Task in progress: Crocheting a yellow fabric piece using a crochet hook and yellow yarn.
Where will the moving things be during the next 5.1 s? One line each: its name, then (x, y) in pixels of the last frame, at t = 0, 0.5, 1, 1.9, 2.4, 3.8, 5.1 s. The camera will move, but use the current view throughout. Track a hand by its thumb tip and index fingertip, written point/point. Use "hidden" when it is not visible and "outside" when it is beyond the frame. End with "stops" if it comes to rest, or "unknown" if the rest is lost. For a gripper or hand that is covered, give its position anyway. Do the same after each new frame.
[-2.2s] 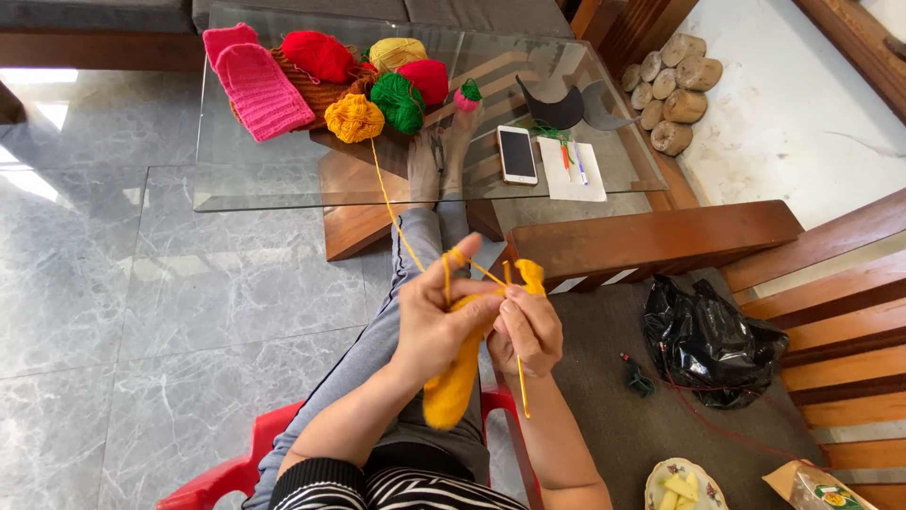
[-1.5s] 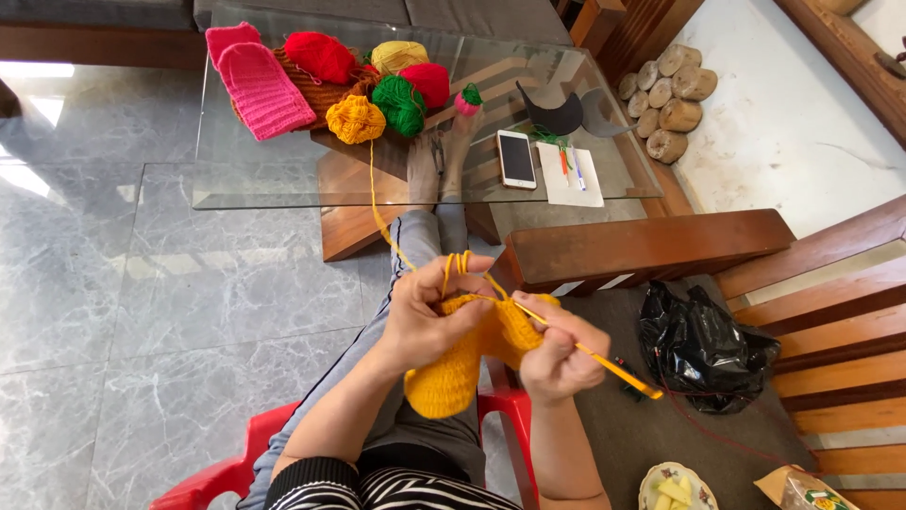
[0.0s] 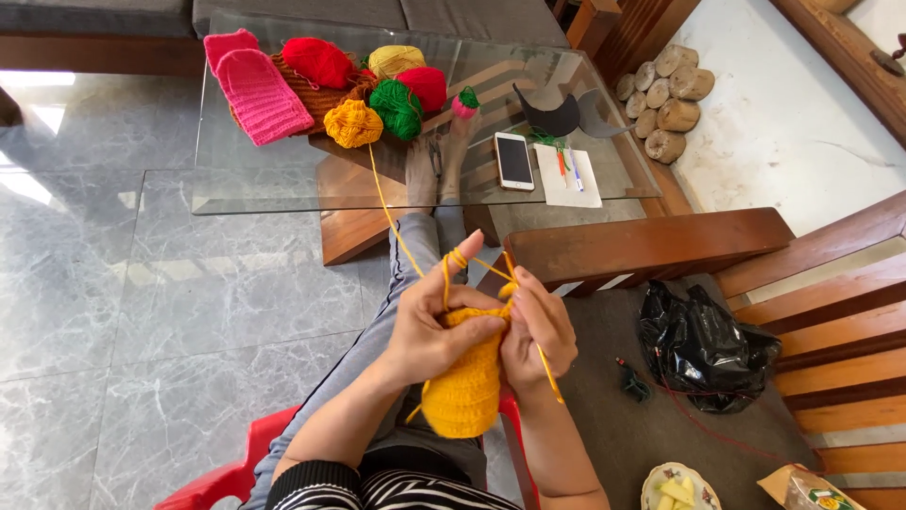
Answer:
orange-gold crochet hook: (535, 333) (574, 299) (576, 314) (546, 362) (581, 356) (568, 328) (567, 350)
left hand: (502, 324)/(479, 234) (491, 335)/(492, 255) (492, 327)/(492, 256) (500, 330)/(490, 244) (496, 325)/(494, 260) (437, 306)/(478, 282) (485, 322)/(468, 231)
right hand: (512, 309)/(513, 293) (582, 301)/(559, 303) (574, 315)/(549, 315) (519, 347)/(512, 324) (571, 353)/(553, 346) (561, 321)/(539, 322) (541, 332)/(528, 327)

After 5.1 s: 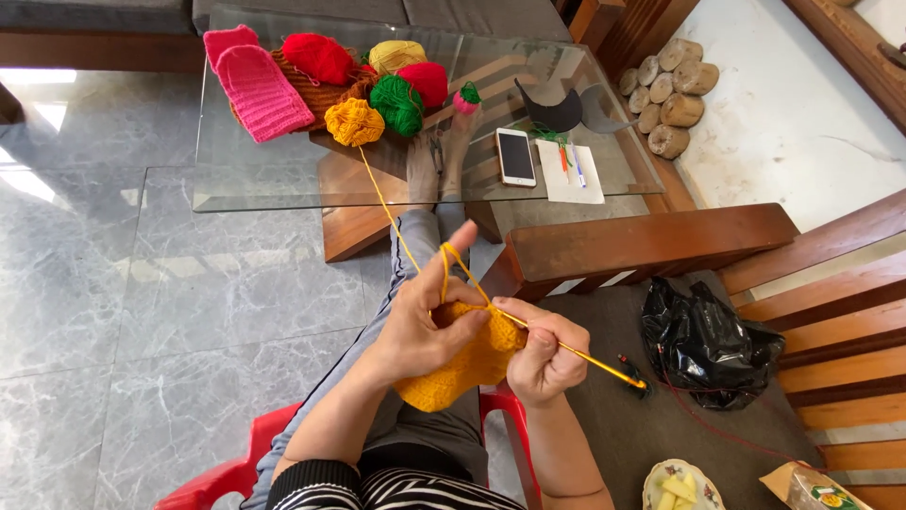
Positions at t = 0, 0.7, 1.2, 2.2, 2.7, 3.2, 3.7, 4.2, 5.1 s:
yellow crocheted fabric piece: (464, 361) (470, 370) (455, 368) (466, 373) (440, 387) (434, 388) (474, 375) (492, 379) (479, 370)
orange-gold crochet hook: (569, 348) (545, 336) (570, 334) (581, 350) (584, 357) (591, 344) (558, 318) (571, 310) (568, 343)
left hand: (486, 321)/(469, 228) (505, 316)/(467, 243) (494, 308)/(475, 225) (506, 318)/(471, 225) (482, 325)/(495, 257) (490, 356)/(519, 294) (517, 330)/(500, 248) (508, 344)/(451, 200) (525, 323)/(496, 226)
right hand: (543, 330)/(529, 325) (512, 311)/(509, 299) (544, 324)/(532, 306) (558, 339)/(543, 324) (572, 355)/(549, 340) (574, 344)/(550, 341) (533, 305)/(516, 299) (570, 302)/(545, 306) (530, 306)/(554, 313)

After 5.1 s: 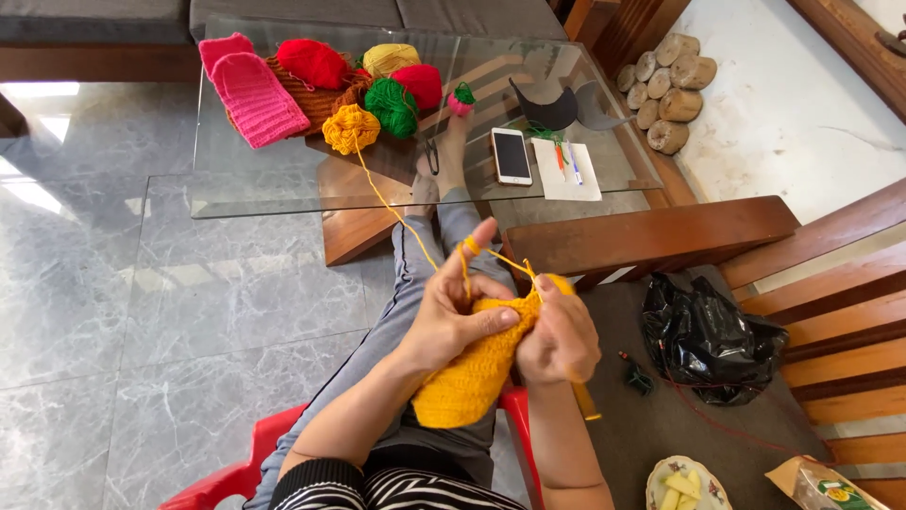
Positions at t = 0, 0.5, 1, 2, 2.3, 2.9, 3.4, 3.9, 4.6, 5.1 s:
yellow crocheted fabric piece: (473, 368) (467, 366) (462, 361) (457, 371) (461, 377) (466, 375) (461, 359) (450, 371) (498, 364) (469, 380)
orange-gold crochet hook: (561, 340) (584, 298) (578, 321) (575, 344) (570, 313) (529, 328) (559, 319) (573, 309) (591, 309) (529, 339)
left hand: (518, 321)/(488, 225) (506, 326)/(485, 225) (496, 318)/(481, 234) (486, 322)/(481, 256) (498, 324)/(492, 260) (497, 311)/(480, 248) (492, 306)/(471, 227) (488, 329)/(497, 272) (421, 277)/(441, 289) (495, 320)/(424, 222)
right hand: (523, 304)/(546, 310) (594, 297)/(569, 296) (566, 312)/(551, 308) (547, 319)/(534, 321) (575, 311)/(551, 310) (500, 305)/(497, 294) (544, 313)/(521, 294) (573, 305)/(551, 308) (599, 302)/(574, 302) (498, 314)/(499, 304)

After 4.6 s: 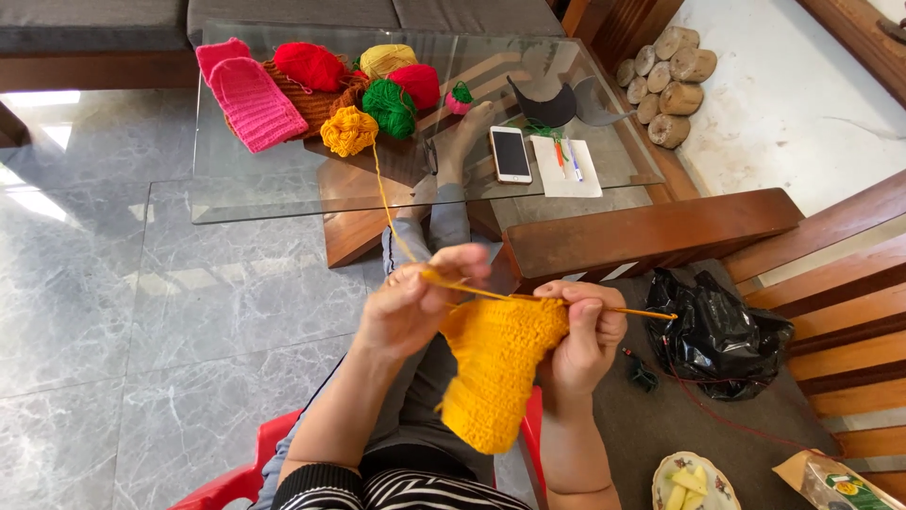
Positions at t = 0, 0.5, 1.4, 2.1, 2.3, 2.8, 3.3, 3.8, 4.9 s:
yellow crocheted fabric piece: (495, 364) (466, 381) (455, 379) (432, 401) (469, 383) (447, 392) (421, 395) (442, 376) (382, 342)
orange-gold crochet hook: (587, 306) (526, 339) (555, 317) (580, 334) (582, 341) (583, 345) (580, 336) (529, 307) (380, 285)
left hand: (415, 279)/(435, 290) (491, 320)/(417, 223) (490, 331)/(445, 220) (474, 344)/(475, 237) (492, 334)/(443, 230) (481, 335)/(455, 223) (463, 344)/(489, 256) (477, 312)/(480, 275) (361, 298)/(346, 318)
right hand: (596, 300)/(571, 299) (494, 314)/(494, 304) (543, 313)/(522, 307) (573, 334)/(544, 328) (567, 339)/(541, 325) (576, 344)/(546, 334) (575, 338)/(549, 339) (507, 298)/(491, 304) (488, 304)/(492, 290)

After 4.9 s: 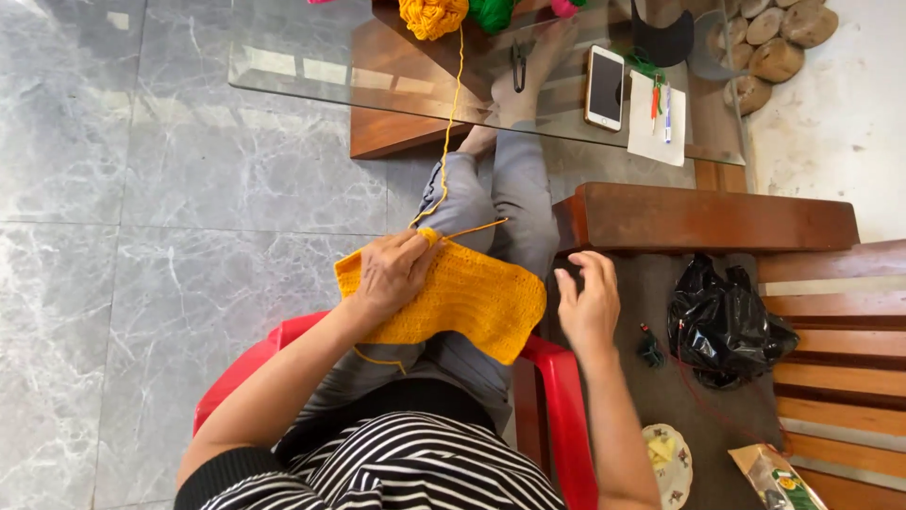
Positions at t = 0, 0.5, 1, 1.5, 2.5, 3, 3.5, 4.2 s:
yellow crocheted fabric piece: (456, 297) (439, 294) (420, 276) (376, 264) (405, 347) (410, 367) (433, 354) (369, 361)
orange-gold crochet hook: (464, 232) (434, 230) (396, 251) (358, 227) (447, 249) (462, 261) (468, 245) (442, 233)
left hand: (441, 243)/(418, 260) (407, 243)/(396, 259) (389, 260)/(385, 272) (362, 227)/(349, 250) (394, 310)/(345, 213) (402, 311)/(334, 241) (426, 316)/(368, 232) (391, 304)/(345, 212)
right hand: (560, 272)/(570, 259) (517, 297)/(531, 271) unknown

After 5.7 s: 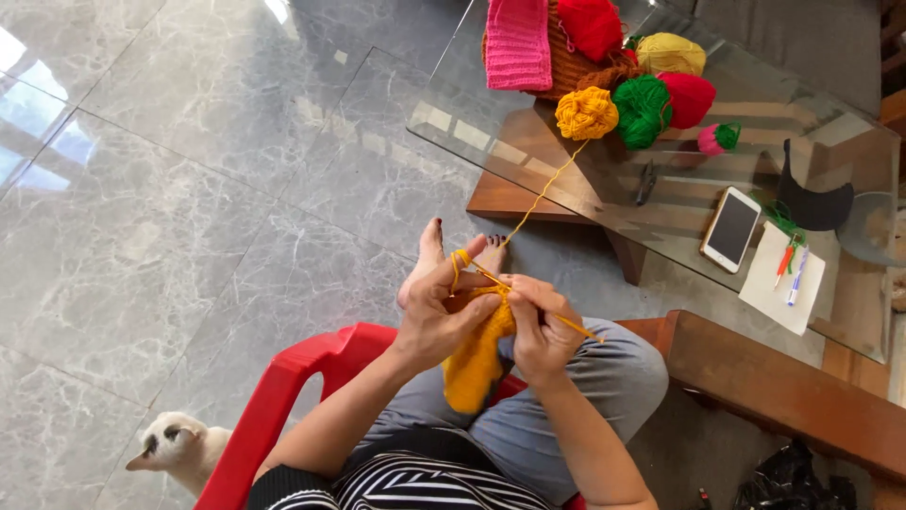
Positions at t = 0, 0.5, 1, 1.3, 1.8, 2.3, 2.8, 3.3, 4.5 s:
yellow crocheted fabric piece: (476, 357) (477, 367) (471, 373) (482, 372) (494, 357) (471, 368) (421, 379) (494, 353) (474, 356)
orange-gold crochet hook: (538, 303) (569, 304) (569, 283) (568, 295) (539, 322) (592, 302) (563, 300) (560, 285) (583, 292)
left hand: (496, 301)/(479, 240) (503, 303)/(491, 216) (491, 320)/(513, 248) (507, 316)/(505, 249) (510, 293)/(468, 223) (508, 314)/(511, 227) (479, 353)/(529, 306) (524, 306)/(502, 212) (495, 299)/(497, 252)
right hand: (512, 292)/(515, 289) (540, 295)/(536, 296) (559, 283)/(556, 284) (542, 293)/(543, 293) (520, 293)/(507, 288) (559, 299)/(555, 296) (538, 309)/(523, 312) (540, 275)/(532, 279) (555, 288)/(549, 288)

